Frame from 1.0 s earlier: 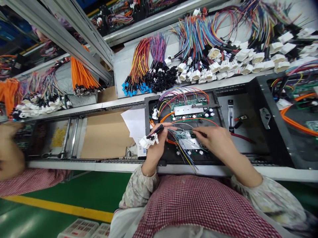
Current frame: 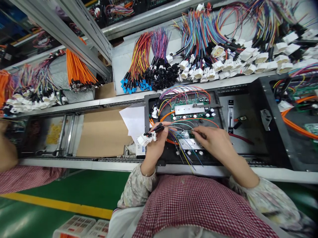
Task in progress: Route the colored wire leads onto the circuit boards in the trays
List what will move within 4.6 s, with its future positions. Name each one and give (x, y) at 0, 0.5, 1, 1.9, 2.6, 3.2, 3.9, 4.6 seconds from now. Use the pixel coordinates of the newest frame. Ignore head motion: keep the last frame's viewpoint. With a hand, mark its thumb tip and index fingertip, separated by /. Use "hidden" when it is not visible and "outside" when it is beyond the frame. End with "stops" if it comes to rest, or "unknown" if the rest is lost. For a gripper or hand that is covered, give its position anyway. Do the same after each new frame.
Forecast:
right hand: (195, 133)/(192, 133) (193, 133)/(191, 133) (194, 133)/(192, 133) (208, 132)/(206, 131) (214, 133)/(213, 133) (211, 134)/(210, 133) (215, 129)/(216, 132) (214, 129)/(214, 128)

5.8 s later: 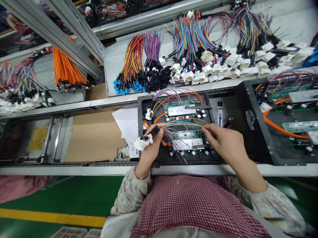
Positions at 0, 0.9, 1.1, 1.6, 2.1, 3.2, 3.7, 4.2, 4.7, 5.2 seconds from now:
right hand: (204, 130)/(203, 129) (178, 136)/(177, 136) (177, 137)/(177, 137) (175, 137)/(176, 137) (176, 133)/(175, 134) (175, 135)/(176, 133) (177, 136)/(176, 136) (176, 136)/(175, 135) (191, 133)/(190, 133) (188, 134)/(187, 132)

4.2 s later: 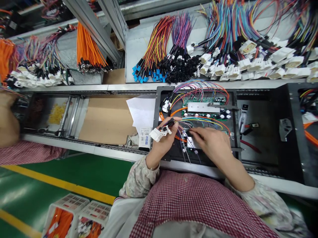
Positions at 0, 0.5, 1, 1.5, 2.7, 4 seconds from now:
right hand: (193, 132)/(191, 131) (211, 132)/(209, 132) (207, 132)/(205, 131) (214, 132)/(211, 132) (210, 131)/(208, 128) (207, 140)/(205, 142)

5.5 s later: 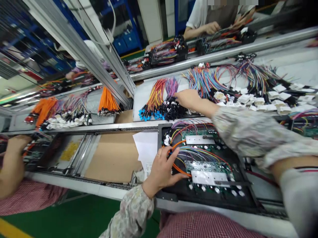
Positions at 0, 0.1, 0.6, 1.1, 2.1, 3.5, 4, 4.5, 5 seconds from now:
purple wire harness with black connector: hidden hidden (168, 140) (205, 185) (174, 159) (172, 157) (174, 156) stops
left hand: (188, 179)/(179, 149) (188, 178)/(178, 149) (154, 160)/(169, 151) (210, 185)/(211, 168) (180, 161)/(185, 158) (178, 157)/(182, 158) (180, 154)/(184, 154) (181, 154)/(184, 152) (182, 155)/(186, 154)

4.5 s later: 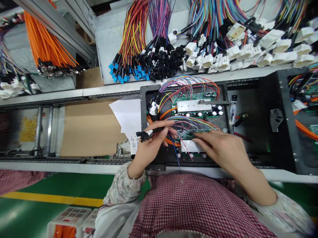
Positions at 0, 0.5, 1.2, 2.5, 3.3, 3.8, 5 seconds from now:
purple wire harness with black connector: (161, 129) (163, 131) (162, 129) (164, 129) (164, 128) (168, 124) (171, 122)
left hand: (170, 129)/(175, 125) (172, 131)/(177, 128) (172, 128)/(175, 126) (171, 129)/(176, 126) (172, 129)/(176, 127) (164, 137)/(177, 127) (165, 132)/(174, 119)
right hand: (196, 140)/(195, 138) (205, 138)/(203, 137) (195, 146)/(193, 143) (192, 135)/(190, 134) (189, 136)/(187, 137) (227, 140)/(225, 141) (216, 134)/(211, 132)

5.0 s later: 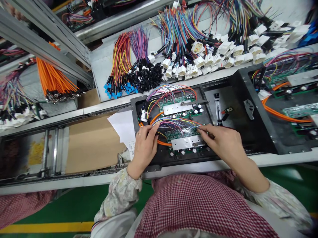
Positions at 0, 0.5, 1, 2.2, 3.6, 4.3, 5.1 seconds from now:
red and yellow wire harness with blue connector: hidden hidden (134, 88) (166, 142) (156, 140) (156, 139) (149, 138)
left hand: (155, 135)/(160, 122) (121, 100)/(121, 97) (131, 97)/(133, 94) (169, 143)/(171, 142) (167, 143)/(164, 136) (164, 141)/(161, 135) (157, 140)/(154, 133)

